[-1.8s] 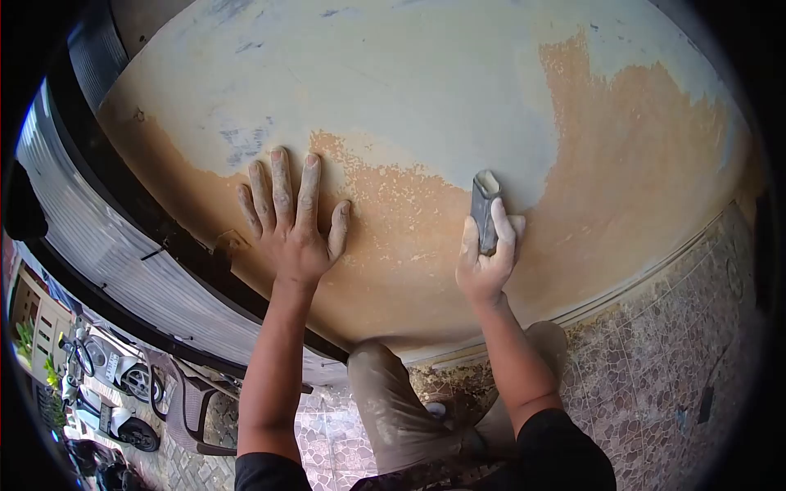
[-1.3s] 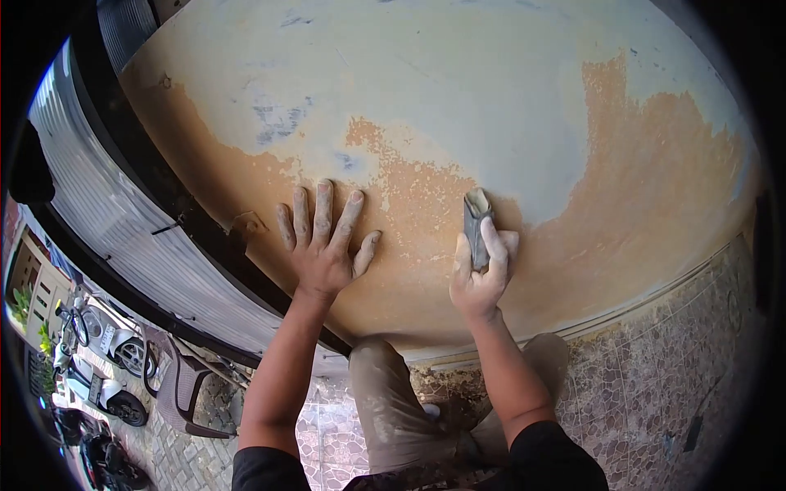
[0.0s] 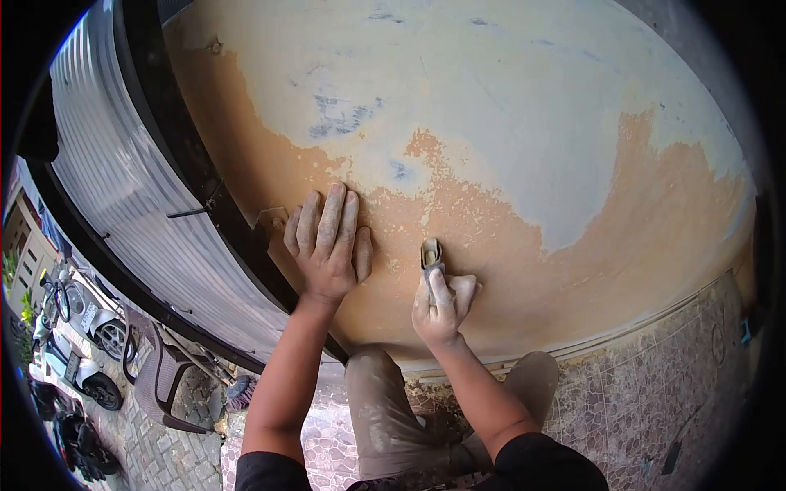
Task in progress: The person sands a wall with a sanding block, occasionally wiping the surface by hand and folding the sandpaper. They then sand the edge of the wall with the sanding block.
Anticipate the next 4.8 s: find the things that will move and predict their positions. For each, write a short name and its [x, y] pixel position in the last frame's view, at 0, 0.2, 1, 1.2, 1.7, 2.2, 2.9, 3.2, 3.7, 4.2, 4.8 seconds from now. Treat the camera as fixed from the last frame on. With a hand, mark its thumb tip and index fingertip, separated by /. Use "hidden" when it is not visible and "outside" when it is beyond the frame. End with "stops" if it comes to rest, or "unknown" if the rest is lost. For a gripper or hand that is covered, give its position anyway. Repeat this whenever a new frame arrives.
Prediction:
sanding block wrapped in dark sandpaper: [432, 268] [418, 233] [453, 281] [533, 222] [566, 208] [566, 235] [551, 269] [590, 241] [562, 225] [557, 220] [527, 229]
left hand: [356, 229]/[347, 194] [355, 231]/[347, 195] [362, 235]/[345, 197] [361, 238]/[345, 200] [364, 239]/[348, 199] [362, 244]/[347, 205] [362, 244]/[346, 208] [365, 245]/[349, 208] stops
right hand: [428, 276]/[435, 265] [417, 253]/[419, 230] [450, 287]/[456, 281] [516, 229]/[549, 208] [543, 224]/[579, 209] [548, 239]/[582, 227] [531, 273]/[564, 269] [573, 243]/[606, 238] [535, 237]/[572, 226] [537, 225]/[577, 216] [505, 237]/[545, 224]

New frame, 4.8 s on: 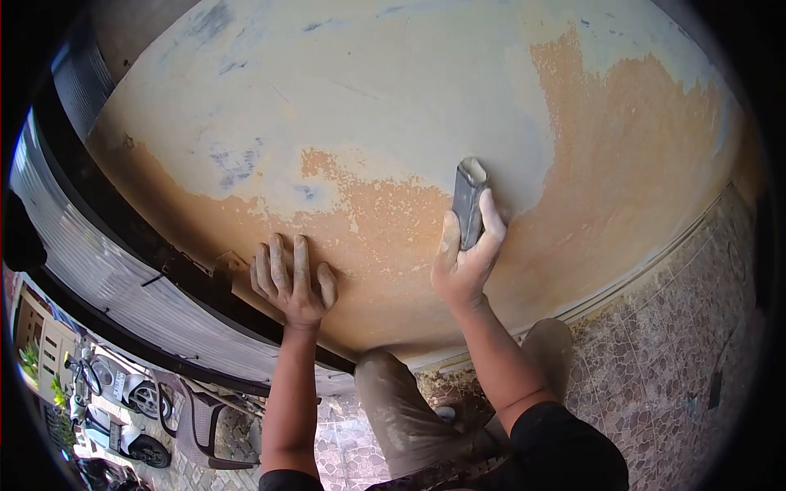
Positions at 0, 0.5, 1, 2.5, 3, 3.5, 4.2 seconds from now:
sanding block wrapped in dark sandpaper: [468, 203] [442, 209] [412, 211] [358, 200] [345, 200] [347, 214] [350, 296]
left hand: [317, 266]/[293, 235] [320, 266]/[298, 237] [323, 265]/[305, 237] [325, 265]/[304, 238] [323, 265]/[301, 238] [310, 263]/[285, 237] [296, 279]/[268, 245]
right hand: [449, 217]/[483, 193] [428, 221]/[452, 194] [404, 229]/[417, 200] [352, 212]/[350, 182] [341, 217]/[340, 180] [340, 229]/[344, 197] [358, 296]/[344, 289]

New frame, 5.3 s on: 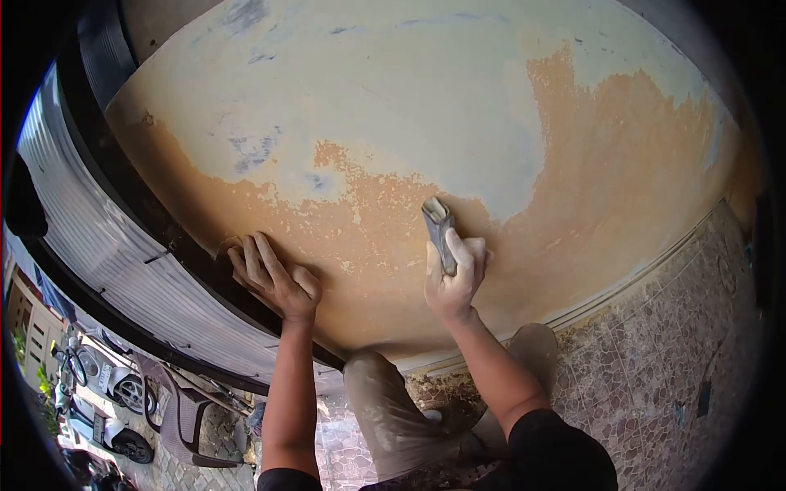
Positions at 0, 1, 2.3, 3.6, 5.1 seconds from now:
sanding block wrapped in dark sandpaper: [440, 234] [456, 345] [436, 345] [439, 345] [591, 98]
left hand: [290, 267]/[259, 234] [446, 348]/[450, 329] [429, 351]/[430, 332] [429, 347]/[414, 310] [286, 88]/[246, 27]
right hand: [430, 244]/[446, 228] [466, 351]/[468, 320] [446, 351]/[451, 337] [467, 342]/[443, 330] [578, 102]/[606, 75]

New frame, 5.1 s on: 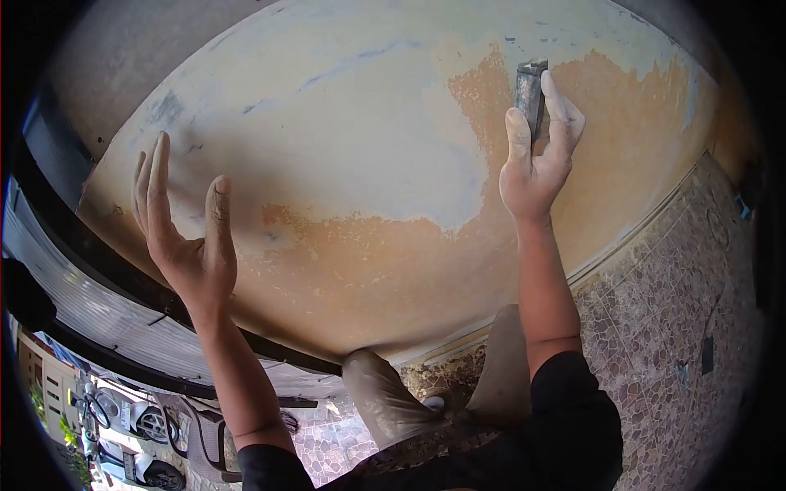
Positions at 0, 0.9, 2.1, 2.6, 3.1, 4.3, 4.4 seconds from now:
sanding block wrapped in dark sandpaper: [529, 103] [463, 188] [491, 159] [460, 160] [421, 162] [359, 270] [387, 192]
left hand: [218, 176]/[167, 133] [245, 80]/[192, 50] [187, 79]/[170, 69] unknown
right hand: [515, 110]/[546, 74] [450, 198]/[474, 167] [467, 154]/[503, 137] unknown

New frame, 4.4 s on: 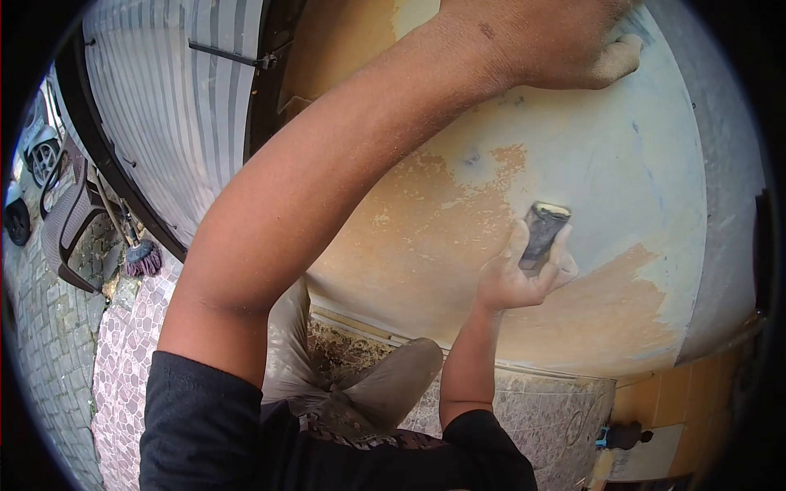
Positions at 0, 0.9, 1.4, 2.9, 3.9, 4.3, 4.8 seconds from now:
sanding block wrapped in dark sandpaper: [542, 236] [455, 272] [446, 257] [452, 289] [413, 184] [459, 227] [479, 216]
left hand: [627, 28]/outside [624, 26]/outside [623, 29]/outside [559, 145]/[585, 96] [439, 206]/[430, 145] [453, 231]/[468, 216] [474, 224]/[496, 208]
right hand: [516, 221]/[561, 225] [441, 262]/[474, 265] [428, 245]/[465, 248] [486, 287]/[461, 263] [671, 254]/[677, 227] [672, 145]/[697, 141] [669, 141]/[696, 141]

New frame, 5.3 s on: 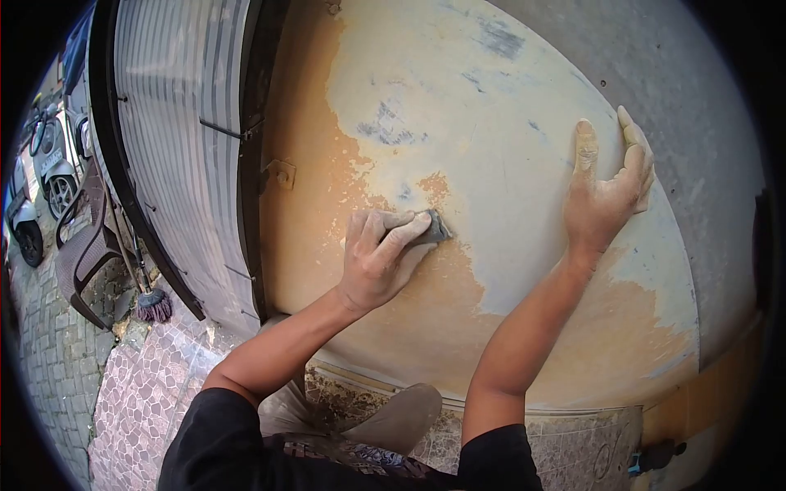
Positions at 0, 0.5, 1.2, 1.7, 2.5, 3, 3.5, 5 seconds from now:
sanding block wrapped in dark sandpaper: [420, 230] [395, 177] [438, 199] [453, 221] [494, 7] [439, 134] [365, 153] [365, 150]
left hand: [423, 241]/[426, 215] [407, 188]/[398, 154] [437, 214]/[444, 186] [447, 233]/[464, 209] [506, 31]/outside [446, 153]/[445, 112] [383, 169]/[360, 136] [373, 169]/[355, 131]
right hand: [576, 123]/[618, 112] [575, 125]/[616, 114] [576, 120]/[616, 113] [577, 125]/[617, 115] [594, 126]/[618, 116] [595, 126]/[617, 117] [594, 123]/[618, 116] [589, 122]/[620, 118]

